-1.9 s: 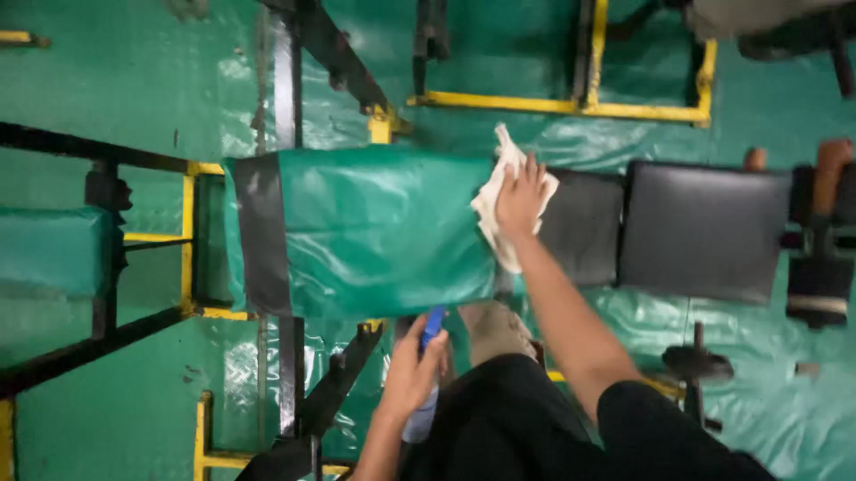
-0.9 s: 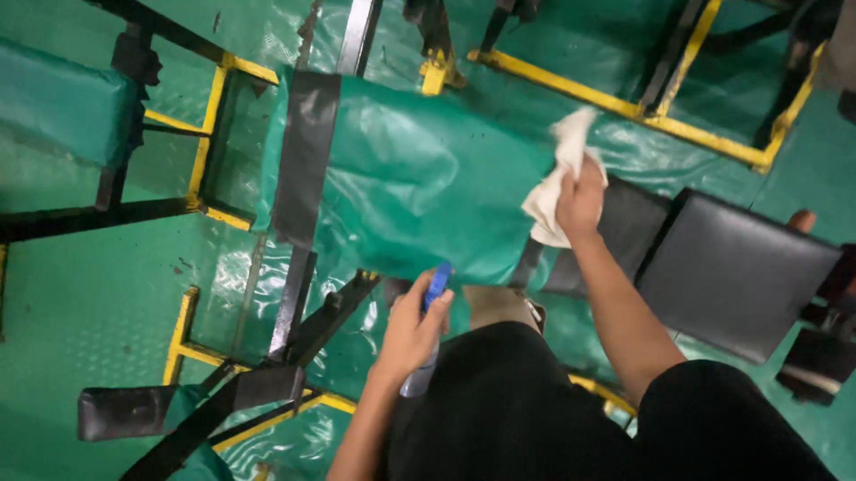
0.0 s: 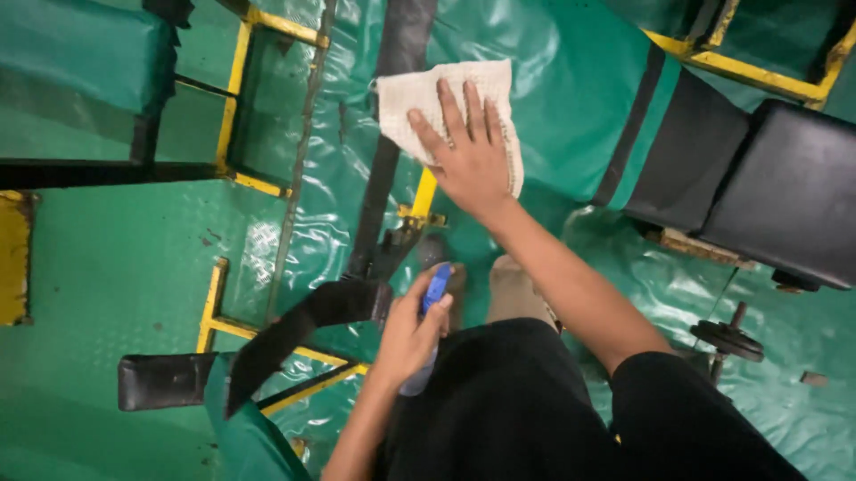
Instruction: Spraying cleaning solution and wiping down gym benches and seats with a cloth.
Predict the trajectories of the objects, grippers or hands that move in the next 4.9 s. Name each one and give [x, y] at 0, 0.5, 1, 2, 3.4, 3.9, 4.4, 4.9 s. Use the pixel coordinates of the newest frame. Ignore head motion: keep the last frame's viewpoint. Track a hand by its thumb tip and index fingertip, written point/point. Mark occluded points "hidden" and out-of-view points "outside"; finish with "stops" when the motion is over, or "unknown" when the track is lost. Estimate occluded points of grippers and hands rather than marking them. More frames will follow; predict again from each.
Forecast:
spray bottle with blue nozzle: [425, 331] [526, 319] [528, 316] [407, 227] [451, 128] [428, 188] [378, 261] [378, 283]
white cleaning cloth: [452, 118] [616, 182] [625, 139] outside [573, 108] [544, 78] outside [464, 155]
left hand: [449, 298]/[451, 268] [547, 280]/[541, 259] [551, 279]/[549, 250] [417, 183]/[421, 145] [458, 49]/[448, 52] [421, 97]/[422, 124] [382, 196]/[383, 188] [397, 234]/[397, 209]
right hand: [428, 156]/[410, 113] [607, 216]/[600, 182] [640, 131]/[624, 120] outside [587, 113]/[582, 133] [535, 99]/[559, 68] outside [456, 197]/[448, 159]

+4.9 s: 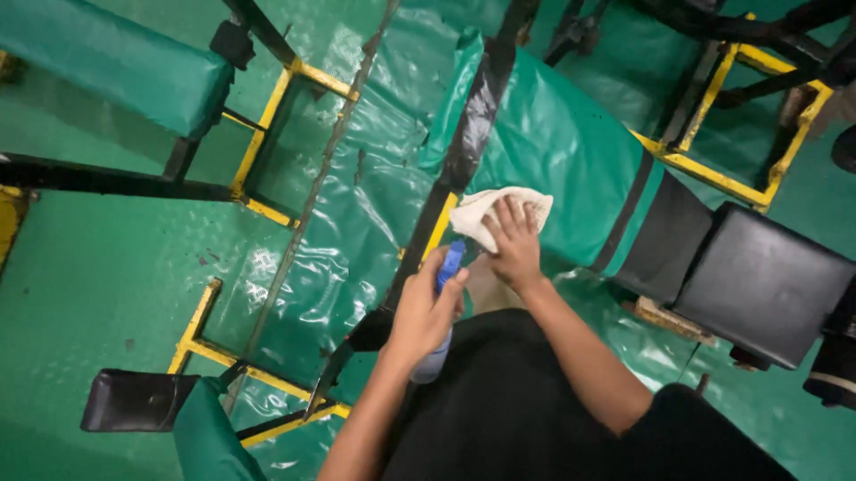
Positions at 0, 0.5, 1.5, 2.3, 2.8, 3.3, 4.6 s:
spray bottle with blue nozzle: [439, 313] [455, 285] [482, 284] [468, 314] [511, 271] [512, 273] [489, 346]
white cleaning cloth: [498, 215] [454, 128] [509, 209] [509, 76] [456, 103] [547, 81] [504, 199]
left hand: [463, 273]/[459, 254] [471, 245]/[468, 226] [498, 243]/[499, 229] [493, 274]/[489, 255] [524, 226]/[522, 214] [527, 230]/[524, 218] [515, 314]/[515, 299]
right hand: [486, 249]/[484, 217] [428, 182]/[418, 149] [506, 245]/[503, 208] [479, 108]/[492, 65] [439, 141]/[436, 117] [549, 83]/[556, 55] [479, 232]/[482, 196]

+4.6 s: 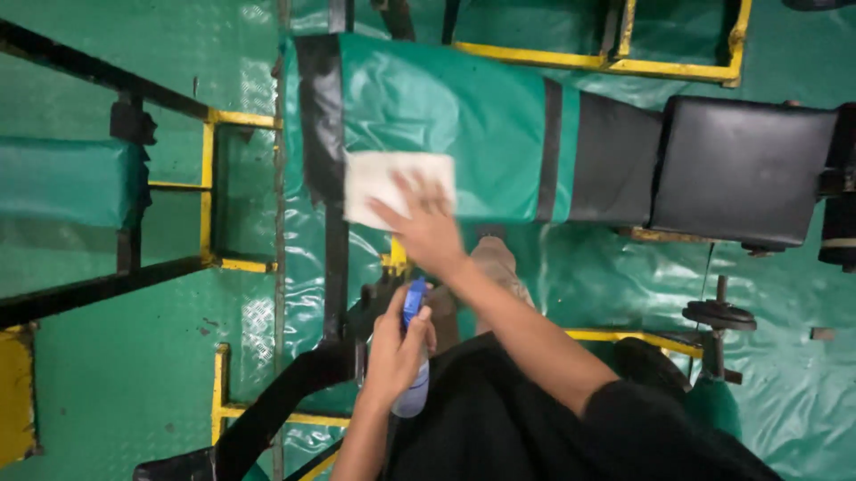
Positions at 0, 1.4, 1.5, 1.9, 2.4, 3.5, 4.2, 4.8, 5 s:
spray bottle with blue nozzle: [412, 350] [442, 316] [445, 316] [479, 265] [452, 294] [356, 383] [390, 317] [466, 268] [455, 294]
white cleaning cloth: [399, 188] [484, 104] [482, 61] [491, 181] [442, 51] [305, 154] [335, 64] [590, 130] [562, 181]
left hand: [427, 308]/[430, 290] [461, 274]/[452, 255] [459, 273]/[453, 254] [486, 219]/[488, 211] [449, 252]/[440, 233] [363, 342]/[372, 317] [389, 277]/[393, 254] [476, 234]/[475, 216] [468, 261]/[468, 242]
right hand: [390, 230]/[370, 195] [464, 142]/[459, 109] [462, 83]/[457, 48] [480, 221]/[468, 182] [422, 33]/[427, 31] [287, 206]/[266, 177] [324, 99]/[295, 52] [583, 129]/[599, 112] [555, 188]/[576, 170]

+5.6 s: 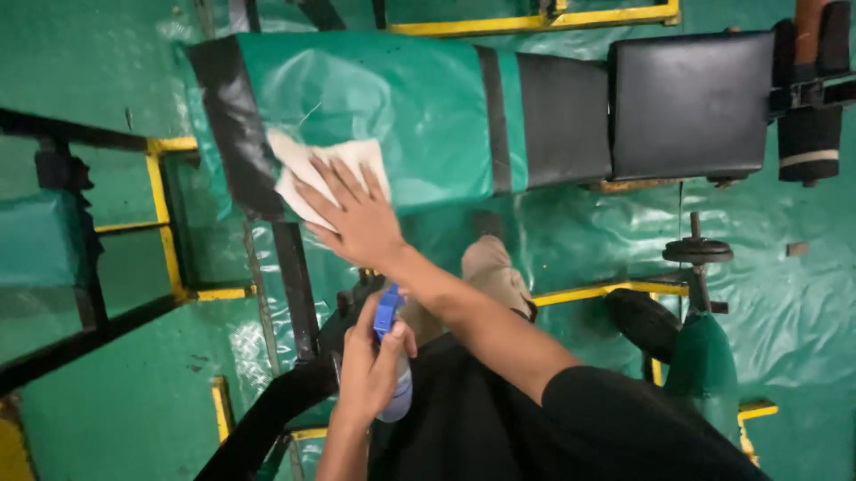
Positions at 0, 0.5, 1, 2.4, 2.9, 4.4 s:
spray bottle with blue nozzle: [392, 355] [505, 259] [555, 173] [506, 178] [525, 181] [367, 294]
white cleaning cloth: [330, 176] [541, 145] [572, 73] [588, 209] [539, 56] [474, 71]
left hand: [401, 322]/[405, 293] [516, 229]/[512, 206] [562, 140]/[549, 129] [535, 111]/[517, 137] [522, 129]/[511, 126] [358, 251]/[364, 231]
right hand: [311, 223]/[304, 176] [531, 155]/[545, 126] [547, 80]/[571, 56] [592, 208]/[606, 193] [518, 64]/[526, 35] [449, 53]/[458, 22]

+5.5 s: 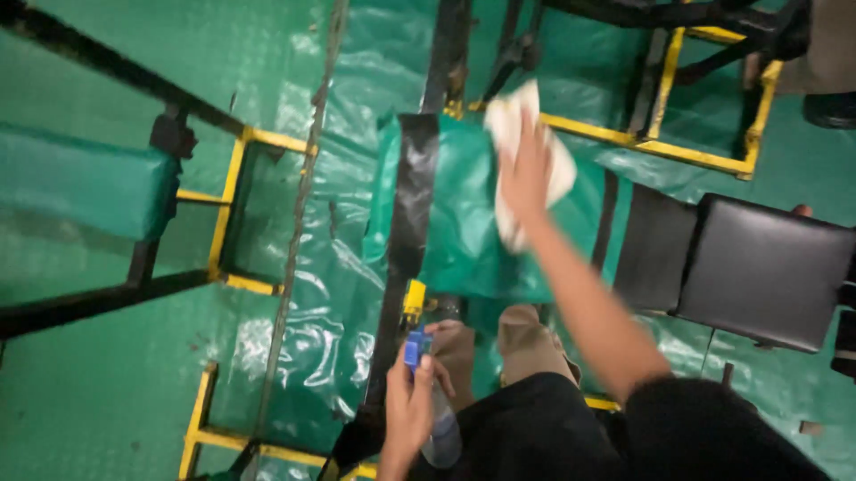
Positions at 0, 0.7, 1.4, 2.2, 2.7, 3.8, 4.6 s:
spray bottle with blue nozzle: [431, 398] [419, 412] [436, 444] outside outside outside outside
white cleaning cloth: [527, 160] [468, 134] [427, 198] [667, 362] [427, 328] [386, 445] [424, 436]
left hand: [427, 352]/[439, 328] [415, 370]/[423, 342] [435, 406]/[438, 372] [516, 454]/[511, 417] outside outside outside/[350, 459]
right hand: [502, 151]/[526, 114] [433, 90]/[438, 63] [403, 233]/[381, 205] [655, 336]/[652, 321] [441, 370]/[416, 345] outside/[392, 466] [439, 454]/[440, 422]

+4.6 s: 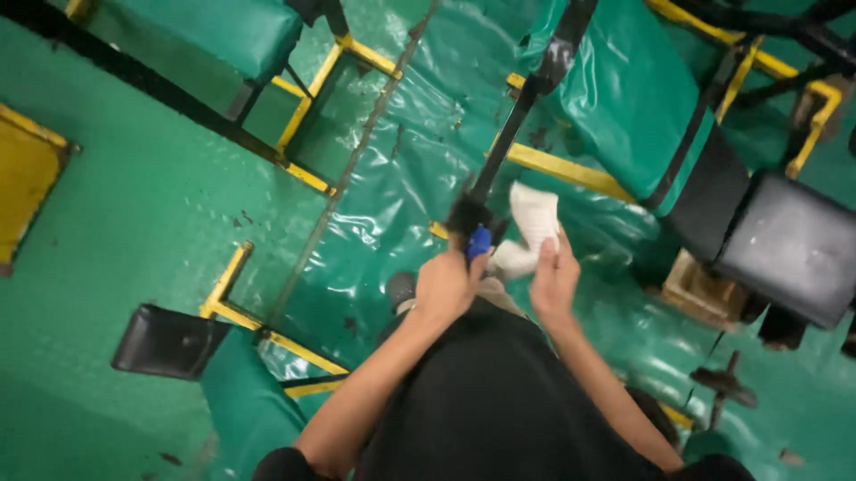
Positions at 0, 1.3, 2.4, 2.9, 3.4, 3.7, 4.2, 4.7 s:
spray bottle with blue nozzle: [473, 257] [376, 284] [369, 303] [409, 271] [417, 268] [459, 282] [482, 269] [473, 282]
white cleaning cloth: [528, 230] [469, 196] [474, 236] [468, 208] [464, 240] [502, 250] [531, 244] [538, 242]
left hand: [484, 256]/[455, 240] [397, 251]/[400, 237] [389, 269]/[395, 253] [444, 255]/[429, 206] [447, 272]/[431, 237] [469, 296]/[461, 249] [496, 248]/[469, 235] [484, 252]/[451, 238]
right hand: [545, 239]/[542, 226] [460, 227]/[478, 199] [471, 258]/[466, 264] [471, 223]/[479, 203] [466, 268]/[466, 253] [520, 255]/[502, 244] [560, 234]/[538, 230] [570, 237]/[545, 232]

